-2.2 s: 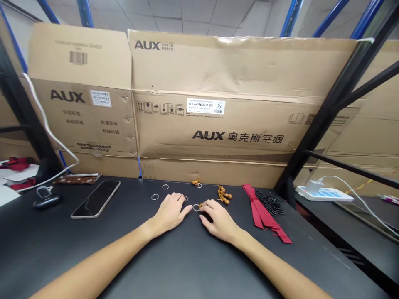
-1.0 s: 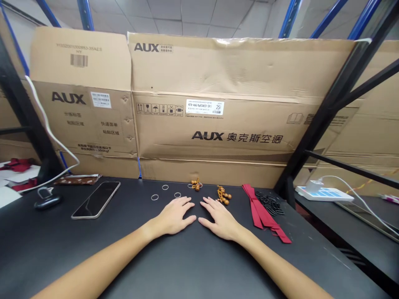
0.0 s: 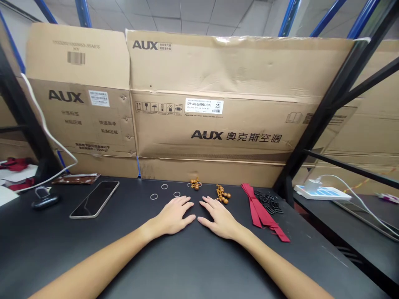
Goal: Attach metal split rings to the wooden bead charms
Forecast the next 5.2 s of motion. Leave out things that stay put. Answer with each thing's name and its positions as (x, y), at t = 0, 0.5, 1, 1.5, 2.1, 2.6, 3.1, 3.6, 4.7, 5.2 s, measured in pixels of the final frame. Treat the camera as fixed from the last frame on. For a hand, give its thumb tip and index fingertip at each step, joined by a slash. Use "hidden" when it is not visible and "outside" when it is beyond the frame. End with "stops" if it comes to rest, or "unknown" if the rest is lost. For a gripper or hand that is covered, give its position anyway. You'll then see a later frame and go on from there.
metal split ring: (177, 194) (177, 194) (177, 194) (189, 201) (195, 214) (196, 213) (196, 214) stops
wooden bead charm: (223, 199) (223, 199) (218, 198) (203, 210) (203, 213) stops
left hand: (195, 217)/(195, 205) (195, 217)/(195, 204) (194, 217)/(195, 205) (194, 214)/(194, 205) (194, 214)/(196, 219) (194, 211)/(192, 217) (196, 212)/(193, 219) (198, 220)/(195, 222) stops
right hand: (200, 219)/(200, 202) (201, 217)/(200, 203) (218, 201)/(220, 201) (208, 209)/(202, 210) (204, 212)/(203, 215) (202, 216)/(202, 221) (200, 215)/(201, 220) (201, 214)/(203, 219) (202, 213)/(203, 218) (201, 216)/(202, 221)

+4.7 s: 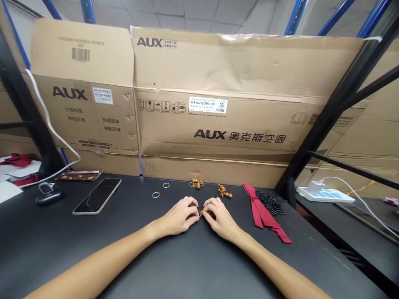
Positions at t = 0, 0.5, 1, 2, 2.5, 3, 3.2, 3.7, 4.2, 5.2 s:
metal split ring: (199, 213) (200, 215) (200, 214) (194, 189) stops
wooden bead charm: (204, 213) (204, 214) (203, 214) (202, 190) stops
metal split ring: (156, 194) (156, 194) (156, 194) (156, 194) (156, 194) (156, 194) (156, 194) (156, 194) (158, 194) (194, 209)
wooden bead charm: (228, 194) (228, 194) (228, 194) (228, 194) (228, 194) (228, 194) (228, 194) (226, 194) (224, 194) (209, 206)
left hand: (199, 219)/(199, 220) (200, 220)/(199, 220) (199, 219)/(199, 220) (194, 214)/(193, 200) (195, 213)/(193, 201) (194, 213)/(193, 200) (194, 213)/(193, 200) (193, 209)/(186, 196) (192, 209)/(184, 196) (192, 208)/(197, 210)
right hand: (204, 212)/(205, 217) (203, 215)/(203, 220) (202, 215)/(203, 220) (203, 216)/(202, 203) (202, 221)/(201, 202) (202, 222)/(200, 202) (202, 221)/(200, 202) (216, 202)/(217, 195) (220, 200)/(223, 195) (212, 208)/(208, 210)

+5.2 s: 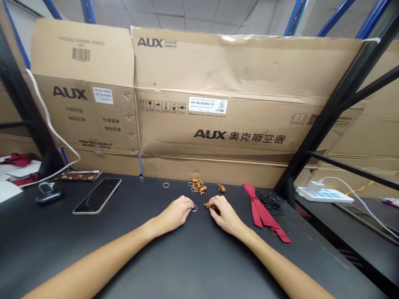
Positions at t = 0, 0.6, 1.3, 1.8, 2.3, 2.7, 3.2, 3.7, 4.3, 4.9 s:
metal split ring: (194, 208) (193, 211) (197, 208) (198, 209) stops
wooden bead charm: (209, 206) (205, 209) (203, 216) (205, 215) (204, 216) (204, 215) (206, 213) (205, 216) stops
left hand: (191, 208)/(197, 210) (193, 210)/(191, 214) (195, 209)/(194, 215) (197, 212)/(196, 217) (198, 212)/(196, 218) (199, 214)/(195, 221) (198, 212)/(200, 218) (200, 221)/(197, 221) (199, 219)/(197, 220) (197, 216)/(198, 220)
right hand: (212, 208)/(208, 209) (209, 211)/(204, 213) (203, 214)/(201, 218) (203, 213)/(203, 215) (204, 214)/(201, 216) (204, 214)/(200, 216) (205, 211)/(201, 213) (203, 216)/(200, 219) stops

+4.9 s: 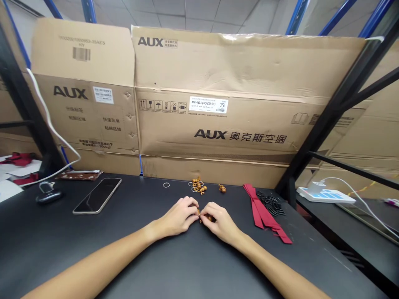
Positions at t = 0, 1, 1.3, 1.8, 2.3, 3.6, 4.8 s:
metal split ring: (199, 213) (198, 212) (197, 212) (193, 193) stops
wooden bead charm: (204, 217) (203, 214) (202, 210) (199, 194) stops
metal split ring: (166, 184) (166, 184) (166, 184) (166, 184) (166, 184) (166, 184) (196, 211)
wooden bead charm: (222, 189) (222, 189) (222, 189) (222, 189) (222, 189) (221, 188) (206, 209)
left hand: (198, 216)/(198, 220) (197, 215)/(196, 219) (199, 219)/(193, 221) (193, 211)/(193, 200) (193, 220)/(195, 201) (189, 206)/(186, 195) (195, 214)/(199, 214)
right hand: (203, 215)/(202, 219) (206, 209)/(204, 210) (203, 214)/(208, 222) (203, 215)/(201, 202) unknown

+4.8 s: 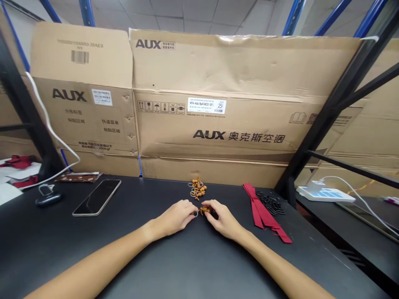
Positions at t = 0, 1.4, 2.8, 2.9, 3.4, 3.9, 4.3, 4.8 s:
wooden bead charm: (205, 209) (205, 212) (201, 214) (201, 214) (201, 215) (202, 216) (201, 218) (202, 219)
right hand: (207, 212)/(202, 206) (207, 211)/(205, 213) (203, 212)/(205, 215) (203, 212)/(205, 215) (203, 212)/(205, 215) (203, 212)/(204, 218) (203, 213)/(199, 213) (202, 213)/(201, 219)

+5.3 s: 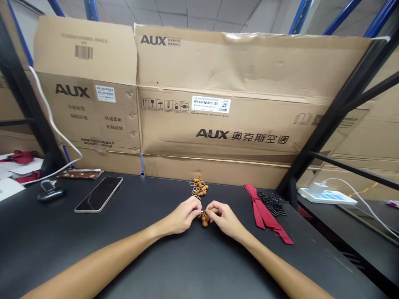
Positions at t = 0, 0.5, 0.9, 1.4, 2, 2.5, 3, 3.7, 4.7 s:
left hand: (201, 209)/(200, 217) (204, 220)/(201, 223) (199, 219)/(198, 220) (197, 213)/(197, 218) (197, 215)/(196, 217) stops
right hand: (205, 209)/(207, 214) (205, 210)/(205, 213) (205, 218)/(204, 207) (205, 217)/(202, 209) (204, 219)/(201, 211) (205, 218)/(201, 213) (207, 215)/(205, 209) (202, 219)/(200, 216) (202, 216)/(200, 219)

